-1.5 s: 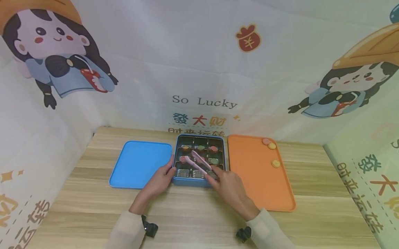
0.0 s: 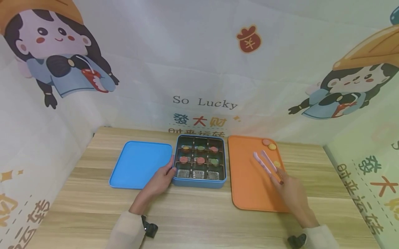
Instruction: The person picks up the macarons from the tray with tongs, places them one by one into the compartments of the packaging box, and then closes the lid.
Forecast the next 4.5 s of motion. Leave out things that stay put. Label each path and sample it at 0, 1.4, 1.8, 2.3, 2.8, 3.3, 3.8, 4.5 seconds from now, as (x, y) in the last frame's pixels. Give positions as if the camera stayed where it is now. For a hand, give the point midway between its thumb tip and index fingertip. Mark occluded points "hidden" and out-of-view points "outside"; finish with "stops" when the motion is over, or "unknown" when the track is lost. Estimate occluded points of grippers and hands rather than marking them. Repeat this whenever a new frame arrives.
pink-tipped tongs: (271, 171) (287, 180) (277, 178) (263, 179) (251, 180) (243, 181) (237, 184) (238, 184)
yellow macaron: (276, 164) (275, 164) (265, 161) (249, 162) (236, 162) (225, 164) (218, 168) (213, 175)
right hand: (263, 170) (278, 178) (269, 180) (255, 178) (245, 180) (237, 179) (232, 182) (233, 182)

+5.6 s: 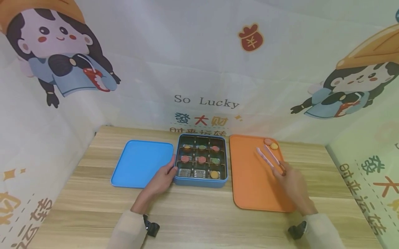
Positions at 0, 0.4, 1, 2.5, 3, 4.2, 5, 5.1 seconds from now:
pink-tipped tongs: (274, 163) (281, 159) (281, 159) (279, 166) (272, 167) (251, 170) (240, 178) (238, 178)
yellow macaron: (274, 146) (274, 146) (274, 146) (269, 151) (260, 152) (236, 154) (222, 162) (220, 162)
right hand: (266, 163) (275, 159) (274, 162) (270, 170) (263, 171) (245, 172) (234, 177) (233, 177)

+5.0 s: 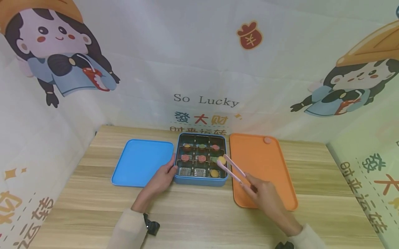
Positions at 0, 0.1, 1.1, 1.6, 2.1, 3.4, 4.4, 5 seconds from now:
pink-tipped tongs: (240, 176) (238, 177) (224, 181) (224, 182) (227, 180) (274, 162) (275, 153) (274, 153)
yellow macaron: (222, 160) (220, 161) (206, 168) (199, 172) stops
right hand: (234, 175) (233, 176) (221, 179) (220, 180) (223, 179) (264, 165) (264, 153) (265, 155)

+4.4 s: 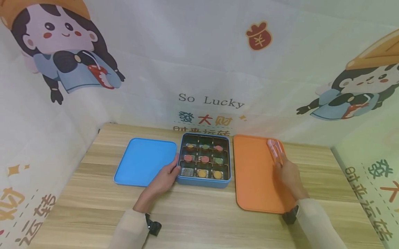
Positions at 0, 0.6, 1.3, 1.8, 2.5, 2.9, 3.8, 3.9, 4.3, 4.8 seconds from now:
pink-tipped tongs: (279, 156) (278, 156) (269, 161) (256, 166) (253, 174) (253, 171) (226, 172) (222, 172) (212, 177) (207, 179)
pink macaron: (272, 143) (272, 143) (262, 148) (248, 153) (242, 161) (241, 157) (213, 157) (208, 158) (195, 164) (191, 167)
right hand: (268, 155) (269, 158) (261, 162) (250, 167) (248, 174) (248, 171) (227, 174) (223, 175) (212, 178) (207, 178)

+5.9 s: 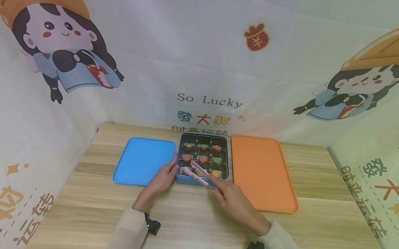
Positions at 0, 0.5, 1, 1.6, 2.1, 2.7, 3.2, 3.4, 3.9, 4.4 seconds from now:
pink-tipped tongs: (204, 178) (211, 177) (227, 174) (263, 178) (261, 184) stops
right hand: (205, 178) (211, 178) (227, 176) (257, 177) (256, 188) (254, 189) (241, 166) (224, 162) (187, 163) (166, 169)

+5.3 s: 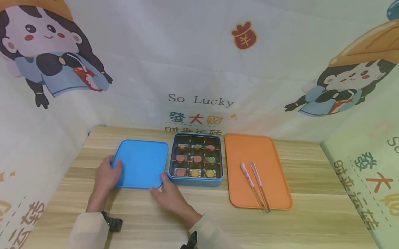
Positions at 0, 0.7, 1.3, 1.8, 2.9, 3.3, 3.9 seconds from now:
blue box lid: (138, 164) (139, 165) (136, 159) (143, 157) (165, 155) (171, 150) (176, 137)
left hand: (117, 155) (116, 158) (111, 152) (117, 151) (139, 147) (142, 142) (140, 133)
right hand: (155, 175) (152, 174) (156, 167) (167, 160) (188, 158) (197, 149) (206, 151)

